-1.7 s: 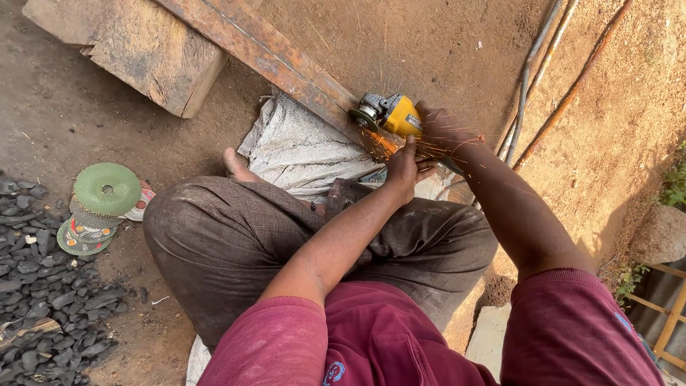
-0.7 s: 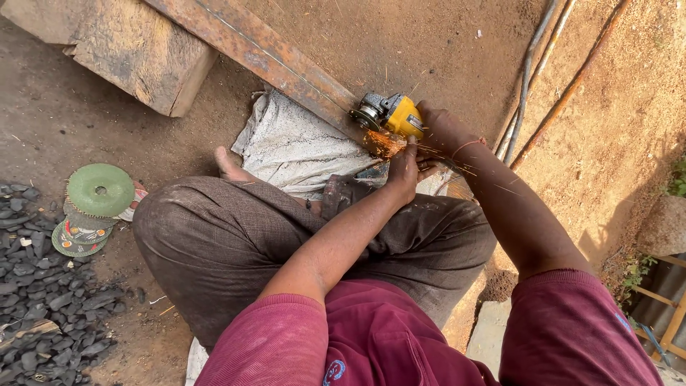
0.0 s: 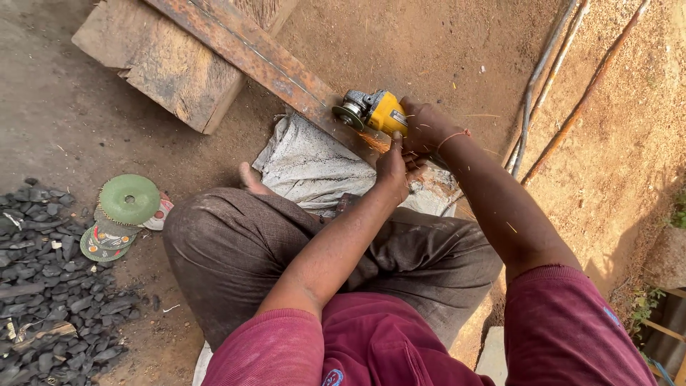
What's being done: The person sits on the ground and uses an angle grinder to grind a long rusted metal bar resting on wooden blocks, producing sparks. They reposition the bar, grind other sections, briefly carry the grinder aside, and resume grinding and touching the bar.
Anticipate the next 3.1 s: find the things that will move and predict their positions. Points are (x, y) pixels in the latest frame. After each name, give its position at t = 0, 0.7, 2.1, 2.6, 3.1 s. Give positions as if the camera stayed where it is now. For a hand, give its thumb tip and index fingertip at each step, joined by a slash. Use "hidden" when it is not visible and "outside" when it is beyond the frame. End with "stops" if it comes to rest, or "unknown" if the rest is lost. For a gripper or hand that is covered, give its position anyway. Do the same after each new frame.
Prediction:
yellow and grey angle grinder: (389, 115) (430, 107) (499, 140) (522, 163) (523, 162)
left hand: (397, 133)/(415, 143) (430, 134)/(437, 152) (453, 204)/(458, 160) (455, 204)/(498, 189) (452, 203)/(493, 196)
right hand: (401, 139)/(405, 111) (425, 137)/(442, 104) (476, 150)/(504, 130) (528, 150)/(527, 138) (519, 161)/(504, 147)

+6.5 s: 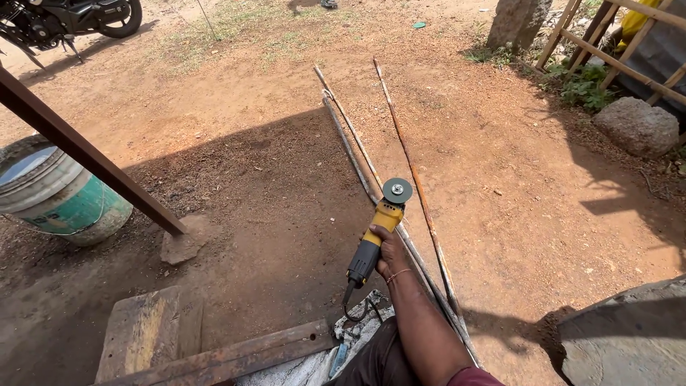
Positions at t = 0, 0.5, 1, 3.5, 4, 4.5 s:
yellow and grey angle grinder: (381, 226) (376, 230) (369, 237) (367, 233) (366, 236) (367, 240)
right hand: (371, 226)/(373, 224) (370, 226)/(371, 224) (372, 230)/(363, 233) (363, 226)/(359, 227) stops

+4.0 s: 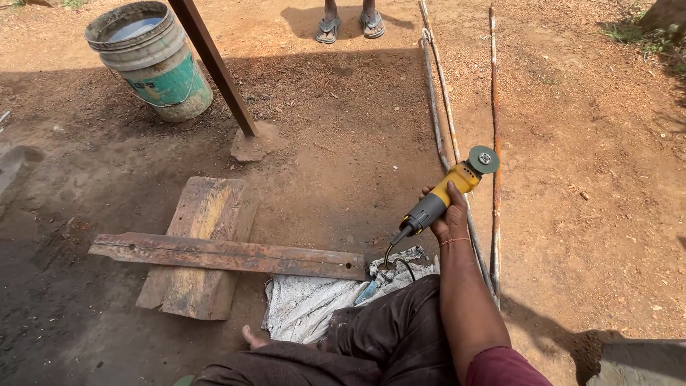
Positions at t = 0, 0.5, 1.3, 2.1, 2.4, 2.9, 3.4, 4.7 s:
yellow and grey angle grinder: (444, 193) (443, 197) (429, 198) (444, 210) (457, 220) (459, 218) (456, 216) (453, 214)
right hand: (449, 181)/(437, 183) (446, 182)/(436, 184) (434, 186)/(423, 188) (451, 201)/(445, 199) (459, 209)/(453, 210) (463, 209)/(449, 210) (459, 206)/(453, 208) (456, 202)/(453, 203)

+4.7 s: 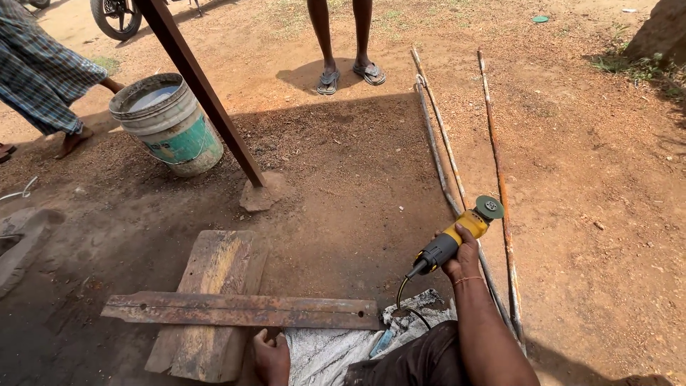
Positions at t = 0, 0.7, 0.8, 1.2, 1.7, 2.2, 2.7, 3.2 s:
yellow and grey angle grinder: (456, 235) (438, 239) (441, 241) (443, 239) (451, 245) (450, 252) (429, 241) (437, 233)
long rusted flat metal bar: (241, 311) (209, 356) (208, 357) (207, 354) (219, 340) (225, 339) stops
left hand: (279, 333)/(265, 332) (268, 347)/(270, 325) (269, 346)/(271, 326) (265, 351)/(268, 336) (265, 344)/(270, 324) (362, 371)/(357, 373) (362, 361)/(357, 353) (364, 367)/(364, 362)
right hand: (456, 223)/(453, 225) (439, 228)/(432, 229) (441, 228)/(433, 229) (445, 227)/(435, 228) (453, 233)/(442, 234) (455, 238)/(445, 238) (434, 229)/(422, 233) (440, 221)/(427, 225)

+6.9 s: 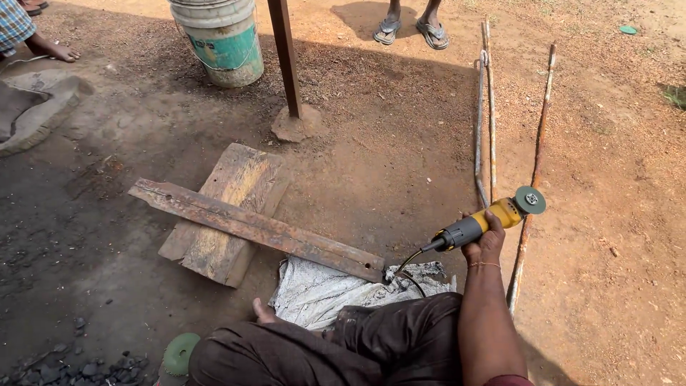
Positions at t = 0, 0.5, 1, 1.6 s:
yellow and grey angle grinder: (482, 222) (467, 227) (466, 236) (480, 262)
long rusted flat metal bar: (255, 228) (255, 228) (255, 228) (215, 229)
right hand: (488, 211)/(481, 209) (468, 214)/(466, 215) (469, 223)/(464, 223) (483, 245)/(479, 250)

